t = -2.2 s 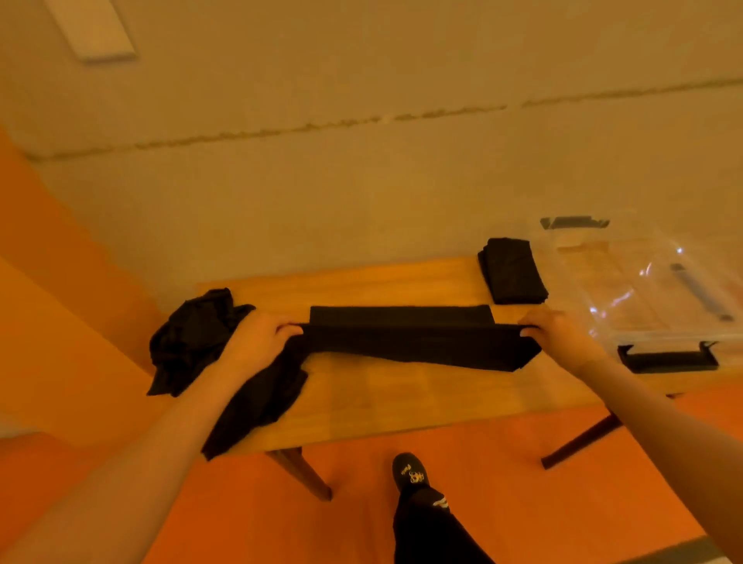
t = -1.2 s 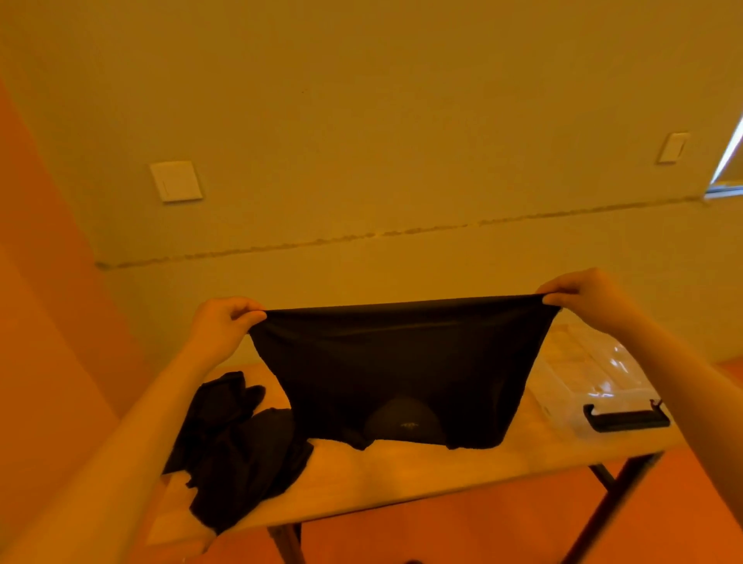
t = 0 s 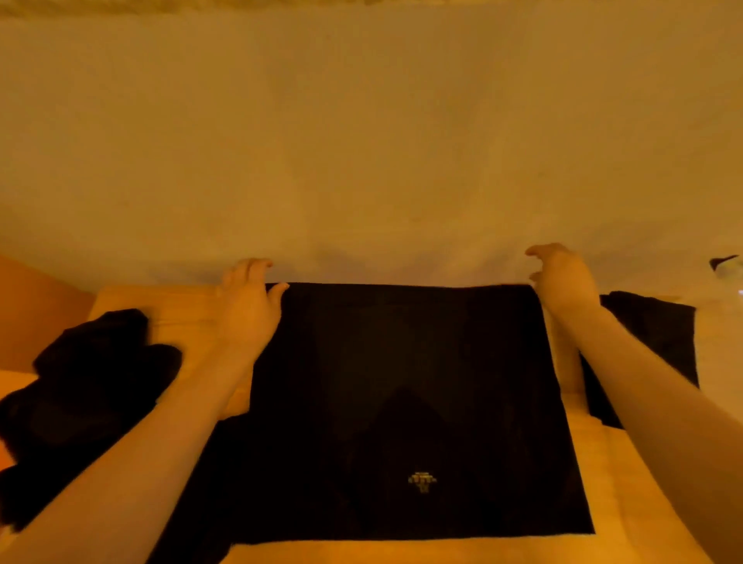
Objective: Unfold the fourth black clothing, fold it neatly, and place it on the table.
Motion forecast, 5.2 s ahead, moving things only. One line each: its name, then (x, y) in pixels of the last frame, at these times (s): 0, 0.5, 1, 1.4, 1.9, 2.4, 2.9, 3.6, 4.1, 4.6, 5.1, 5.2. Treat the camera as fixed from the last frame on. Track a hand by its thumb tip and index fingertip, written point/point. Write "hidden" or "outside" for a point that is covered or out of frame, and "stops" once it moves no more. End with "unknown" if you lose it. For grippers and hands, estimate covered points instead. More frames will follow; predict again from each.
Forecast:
black tank top with white logo: (409, 409) (407, 407) (422, 415) (427, 430) (415, 463) (408, 494) (403, 544) (413, 467) (408, 450) (405, 447) (412, 438) (413, 440)
left hand: (281, 284)/(266, 267) (329, 352)/(309, 311) (244, 460)/(223, 416) (310, 540)/(295, 479) outside/(315, 547) outside outside (285, 406)/(291, 401) (276, 373)/(284, 359) (389, 467)/(380, 421) (323, 396)/(297, 352) (347, 401)/(307, 358)
right hand: (539, 276)/(531, 253) (473, 330)/(490, 293) (466, 460)/(483, 403) (539, 521)/(556, 462) outside/(563, 545) outside outside (555, 415)/(554, 394) (556, 392)/(558, 390) (411, 446)/(414, 404) (514, 417)/(535, 372) (499, 417)/(511, 373)

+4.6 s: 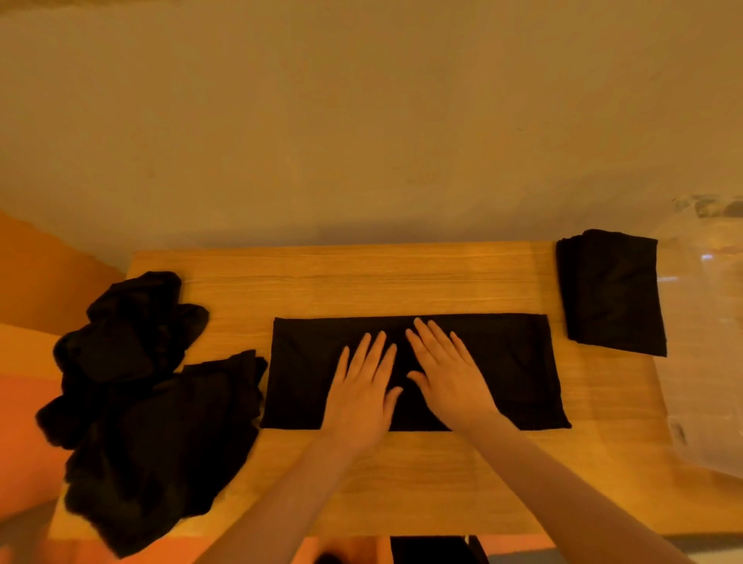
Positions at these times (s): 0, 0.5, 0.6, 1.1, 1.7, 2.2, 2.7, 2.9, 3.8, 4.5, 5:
black tank top with white logo: (409, 371) (414, 363) (415, 364) (430, 353) (413, 359) (411, 368) (419, 383) (416, 390) (410, 454) (404, 376) (403, 367)
left hand: (395, 385)/(386, 352) (336, 331)/(311, 298) (357, 332)/(320, 300) (385, 299)/(374, 260) (397, 316)/(391, 276) (429, 505)/(418, 447) (396, 559)/(416, 496) (372, 563)/(405, 524) (378, 474)/(393, 486) (356, 306)/(363, 311) (354, 291)/(354, 299)
right hand: (414, 370)/(415, 338) (501, 340)/(519, 304) (488, 341)/(499, 307) (493, 388)/(519, 362) (458, 407)/(478, 371) (498, 484)/(500, 437) (504, 540)/(507, 483) (495, 540)/(495, 499) (481, 466)/(471, 491) (433, 311)/(429, 306) (433, 293)/(434, 292)

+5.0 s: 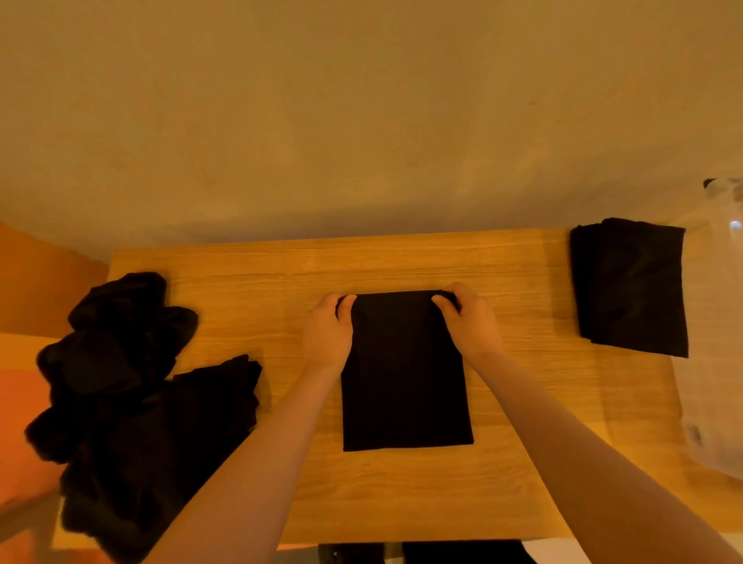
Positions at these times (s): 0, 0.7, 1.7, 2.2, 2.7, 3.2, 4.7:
black tank top with white logo: (404, 370) (402, 364) (402, 359) (399, 340) (398, 341) (397, 344) (489, 380)
left hand: (350, 291)/(351, 297) (388, 343)/(358, 297) (356, 395)/(362, 393) (358, 338)/(356, 328) (353, 333)/(339, 314) (371, 348)/(347, 303) (480, 331)/(473, 309)
right hand: (435, 291)/(437, 288) (421, 329)/(442, 285) (452, 384)/(446, 366) (444, 309)/(443, 305) (438, 303)/(455, 287) (423, 347)/(445, 303) (514, 423)/(543, 408)

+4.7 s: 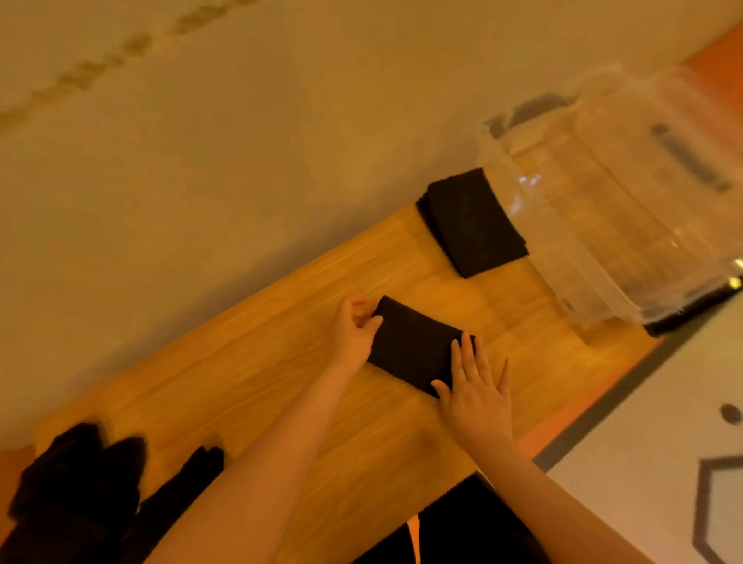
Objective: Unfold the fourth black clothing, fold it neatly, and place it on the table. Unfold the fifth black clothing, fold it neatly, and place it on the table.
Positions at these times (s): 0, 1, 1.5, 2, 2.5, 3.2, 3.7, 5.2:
black tank top with white logo: (418, 347) (524, 302) (522, 300) (522, 300) hidden hidden hidden hidden
sheer black tank top: (157, 512) (157, 512) (157, 512) (157, 512) outside hidden hidden hidden
left hand: (378, 313)/(367, 299) (504, 341)/(484, 316) (429, 371)/(408, 330) (200, 534)/(177, 519) outside/(89, 563) unknown
right hand: (434, 369)/(460, 345) (521, 335)/(524, 307) (465, 346)/(464, 318) (185, 510)/(193, 436) (179, 488)/(183, 482) unknown

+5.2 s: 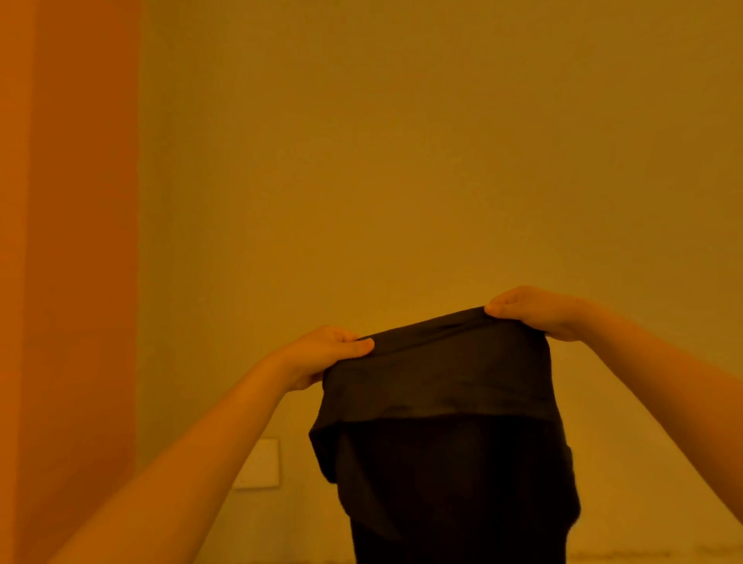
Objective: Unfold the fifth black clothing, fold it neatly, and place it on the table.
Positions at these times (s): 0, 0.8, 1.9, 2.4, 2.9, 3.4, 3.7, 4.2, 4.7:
sheer black tank top: (450, 448) (373, 450) (472, 463) (471, 460) (433, 467) (406, 517) (405, 511) (423, 511) (413, 503)
left hand: (376, 343)/(374, 361) (379, 313)/(388, 318) (447, 341)/(441, 337) (432, 343)/(435, 339) (411, 329)/(417, 335) (336, 435)/(323, 434) (306, 415)/(289, 426) (294, 412)/(276, 433) (267, 376)/(250, 388)
right hand: (483, 310)/(486, 332) (432, 342)/(430, 395) (435, 306)/(439, 312) (465, 316)/(450, 312) (451, 355)/(438, 356) (481, 400)/(502, 399) (493, 400)/(503, 400) (520, 375)/(514, 386) (529, 377)/(538, 381)

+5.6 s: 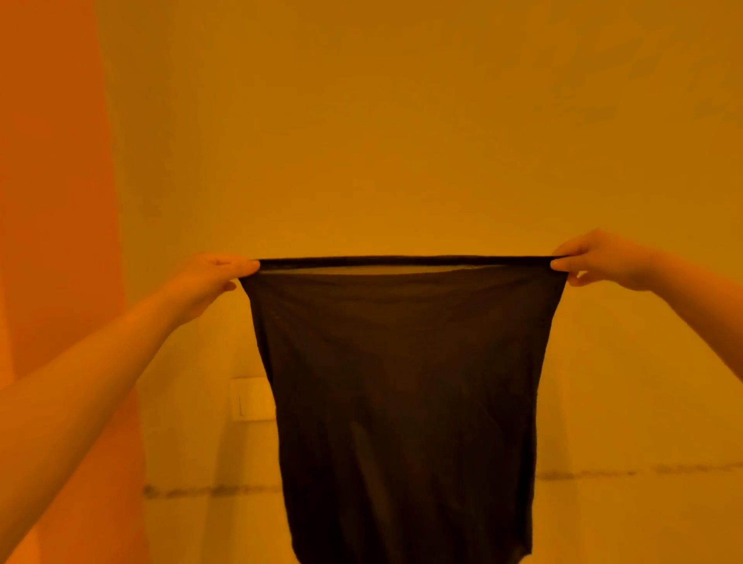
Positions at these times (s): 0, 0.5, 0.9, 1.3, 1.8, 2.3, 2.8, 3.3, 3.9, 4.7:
sheer black tank top: (406, 419) (413, 443) (390, 431) (406, 448) (404, 436) (402, 426) (410, 412) (424, 464) (453, 468) outside
left hand: (255, 266)/(262, 274) (257, 303)/(255, 309) (236, 272)/(249, 272) (251, 314)/(245, 326) (243, 301)/(243, 297) (247, 284)/(242, 289) (250, 274)/(249, 280) (267, 316)/(263, 318) (307, 352)/(305, 353) outside
right hand: (553, 267)/(546, 270) (557, 299)/(555, 307) (565, 307)/(561, 314) (575, 310)/(570, 316) (545, 281)/(564, 291) (546, 276)/(545, 279) (557, 254)/(557, 257) (561, 308)/(559, 309) (551, 338)/(552, 341) outside

